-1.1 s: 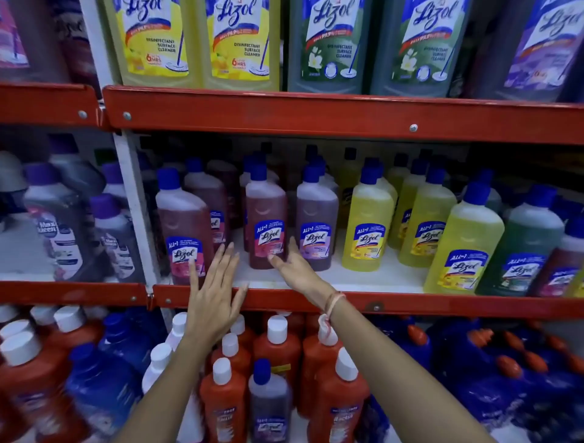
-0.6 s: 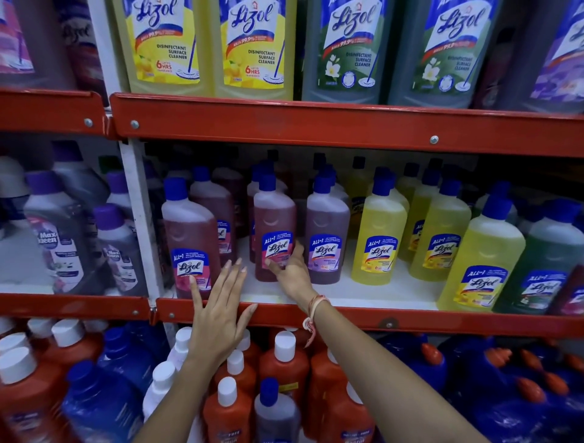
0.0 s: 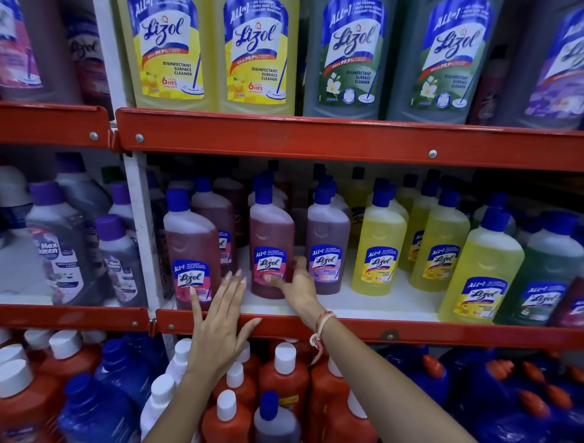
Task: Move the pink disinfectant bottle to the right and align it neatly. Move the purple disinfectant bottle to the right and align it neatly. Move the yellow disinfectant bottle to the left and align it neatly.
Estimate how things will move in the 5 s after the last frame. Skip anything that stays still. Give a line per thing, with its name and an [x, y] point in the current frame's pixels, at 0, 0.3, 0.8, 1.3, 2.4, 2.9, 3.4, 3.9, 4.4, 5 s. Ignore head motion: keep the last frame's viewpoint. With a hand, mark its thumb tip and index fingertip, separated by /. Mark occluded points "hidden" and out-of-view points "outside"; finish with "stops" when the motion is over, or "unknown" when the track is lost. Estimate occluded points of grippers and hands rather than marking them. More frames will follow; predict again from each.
small pink Lizol bottle: [271, 245] [272, 256] [276, 259] stops
small purple Lizol bottle: [327, 243] [327, 243] [327, 243] [327, 243] [327, 261] stops
small yellow Lizol bottle: [380, 245] [380, 245] [380, 245] [380, 245] [380, 245] [380, 245] [381, 249] [389, 264] [387, 261] [397, 264]
left hand: [257, 312]/[241, 279] [257, 312]/[240, 279] [257, 313]/[240, 279] [256, 312]/[239, 278] [256, 311]/[239, 279] [255, 313]/[239, 280] [256, 313]/[239, 280] [256, 314]/[239, 281] [255, 304]/[242, 281] [381, 275]/[378, 272]
right hand: [265, 278]/[288, 262] [266, 291]/[288, 272] [272, 299]/[291, 277] [321, 271]/[342, 250] [321, 291]/[334, 273] [383, 261]/[404, 250] [376, 269]/[385, 255] [388, 292]/[390, 268] [402, 281]/[404, 266] [459, 280]/[418, 277]

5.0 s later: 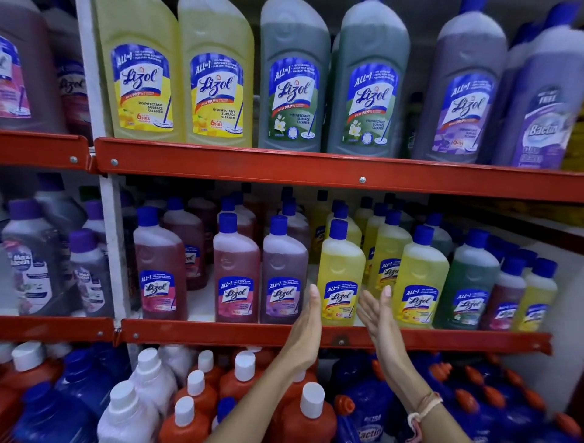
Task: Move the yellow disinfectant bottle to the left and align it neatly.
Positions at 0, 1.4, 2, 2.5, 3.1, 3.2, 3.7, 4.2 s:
small yellow Lizol bottle: [339, 275] [353, 277] stops
left hand: [318, 283]/[325, 283] [257, 297]/[260, 287] [259, 275]/[271, 276] [252, 281]/[275, 279] [196, 290]/[232, 291] [185, 289]/[207, 285] [187, 283]/[210, 277] [190, 279]/[207, 278]
right hand: [384, 286]/[361, 288] [303, 285]/[293, 286] [313, 287]/[300, 282] [324, 287]/[307, 287] [289, 286]/[274, 284] [270, 283]/[263, 285] [247, 280]/[227, 293] [245, 285]/[233, 292]

